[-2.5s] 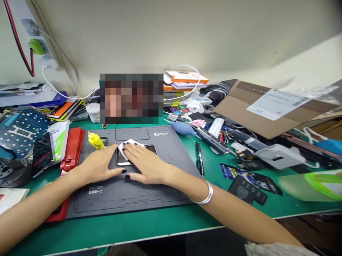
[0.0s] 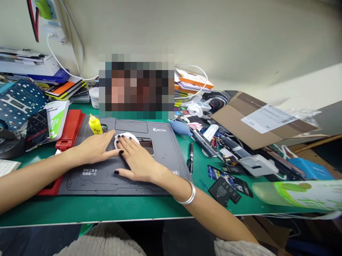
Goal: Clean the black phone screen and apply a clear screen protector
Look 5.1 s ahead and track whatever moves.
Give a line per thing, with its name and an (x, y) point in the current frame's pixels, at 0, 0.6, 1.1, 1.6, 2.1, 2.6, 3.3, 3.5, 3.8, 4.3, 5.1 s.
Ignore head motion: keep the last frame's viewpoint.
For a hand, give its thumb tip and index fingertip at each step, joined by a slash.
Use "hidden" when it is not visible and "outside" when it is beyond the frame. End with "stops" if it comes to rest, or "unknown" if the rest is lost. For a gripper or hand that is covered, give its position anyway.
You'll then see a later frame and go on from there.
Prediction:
white cleaning wipe: (127, 139) (122, 141) (129, 137) (128, 137) (126, 138) (135, 137) (137, 143) (144, 141) (133, 141) (135, 144) (141, 141)
right hand: (113, 173)/(116, 145) (113, 174)/(114, 148) (118, 166)/(118, 142) (118, 164)/(119, 140) (116, 168)/(116, 143) (120, 162)/(125, 138) (122, 170)/(128, 143) (123, 167)/(133, 141) (123, 166)/(124, 145) (124, 164)/(129, 146) (128, 155)/(135, 146)

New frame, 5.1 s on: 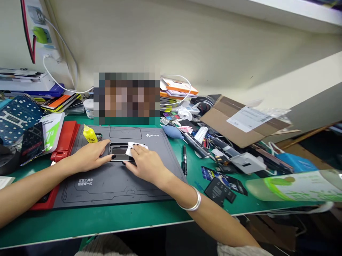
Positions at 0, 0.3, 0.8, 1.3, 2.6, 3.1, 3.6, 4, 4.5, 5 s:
white cleaning wipe: (136, 149) (131, 151) (127, 149) (127, 146) (119, 147) (116, 153) (119, 148) (120, 147) (119, 149) (116, 151)
left hand: (113, 155)/(111, 146) (112, 156)/(110, 146) (112, 161)/(110, 143) (112, 163)/(111, 144) (114, 154)/(111, 145) stops
right hand: (124, 163)/(131, 154) (120, 170)/(126, 154) (123, 170)/(122, 154) (120, 174)/(119, 151) (113, 178)/(112, 153) (113, 182)/(112, 155) (114, 177)/(113, 153) (113, 176)/(113, 152) (112, 179)/(112, 154) (113, 179)/(111, 155)

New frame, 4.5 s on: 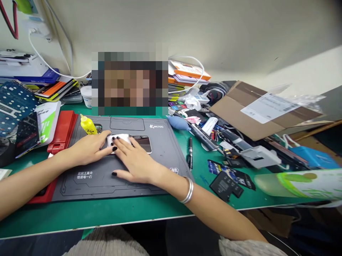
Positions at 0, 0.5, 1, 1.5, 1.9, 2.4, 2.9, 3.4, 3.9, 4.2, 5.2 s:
white cleaning wipe: (119, 141) (116, 143) (125, 137) (122, 142) (125, 141) (123, 144) (123, 145) (127, 144) (123, 145) (138, 142) (129, 144)
right hand: (112, 172)/(111, 146) (112, 171)/(111, 147) (117, 164)/(117, 141) (116, 171)/(116, 145) (117, 169)/(119, 143) (117, 174)/(118, 147) (116, 177)/(119, 148) (118, 174)/(122, 146) (117, 177)/(120, 149) (120, 168)/(131, 142) (116, 174)/(124, 146)

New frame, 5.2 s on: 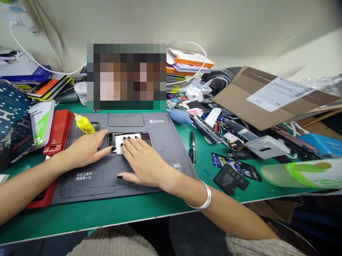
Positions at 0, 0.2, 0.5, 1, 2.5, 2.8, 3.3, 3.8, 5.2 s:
white cleaning wipe: (128, 142) (139, 135) (126, 141) (139, 141) (137, 135) (128, 138) (129, 140) (127, 139) (124, 135)
left hand: (111, 147)/(108, 136) (111, 147)/(109, 136) (111, 147)/(108, 135) (111, 147)/(108, 136) (111, 147)/(109, 137) (111, 147)/(109, 136) (110, 147)/(108, 135) (109, 151)/(108, 133) (107, 153)/(107, 134)
right hand: (116, 173)/(123, 144) (121, 161)/(132, 137) (117, 172)/(122, 143) (121, 170)/(135, 142) (123, 160)/(130, 139) (120, 164)/(124, 144) (122, 158)/(124, 147) (121, 159)/(124, 146) (117, 164)/(117, 142)

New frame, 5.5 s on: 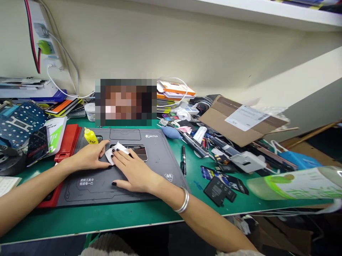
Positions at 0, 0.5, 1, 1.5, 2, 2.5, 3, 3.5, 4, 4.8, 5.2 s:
white cleaning wipe: (117, 153) (125, 145) (117, 150) (114, 151) (117, 146) (113, 151) (117, 146) (116, 152) (117, 151) (120, 155) (123, 151)
right hand: (113, 181)/(113, 156) (114, 174)/(117, 151) (111, 182)/(112, 154) (108, 185)/(108, 154) (107, 181)/(109, 152) (107, 182)/(107, 155) (109, 179)/(110, 153) (111, 184)/(111, 157) (114, 179)/(113, 156) (117, 186)/(117, 160) (120, 180)/(121, 155)

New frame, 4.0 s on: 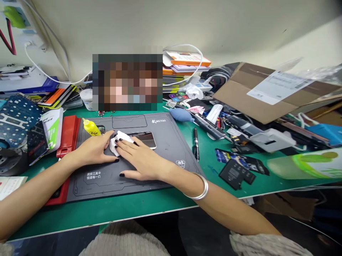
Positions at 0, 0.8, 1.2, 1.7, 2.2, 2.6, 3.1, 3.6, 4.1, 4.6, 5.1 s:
white cleaning wipe: (121, 142) (124, 146) (128, 141) (132, 139) (135, 141) (144, 135) (144, 137) (143, 133) stops
right hand: (121, 171)/(117, 147) (125, 178)/(122, 150) (127, 171)/(125, 145) (129, 171)/(128, 144) (128, 176)/(130, 147) (131, 165)/(136, 139) (132, 168)/(135, 142) (135, 159)/(135, 137) (134, 159)/(133, 137) (134, 157)/(133, 137) (135, 154)/(134, 135)

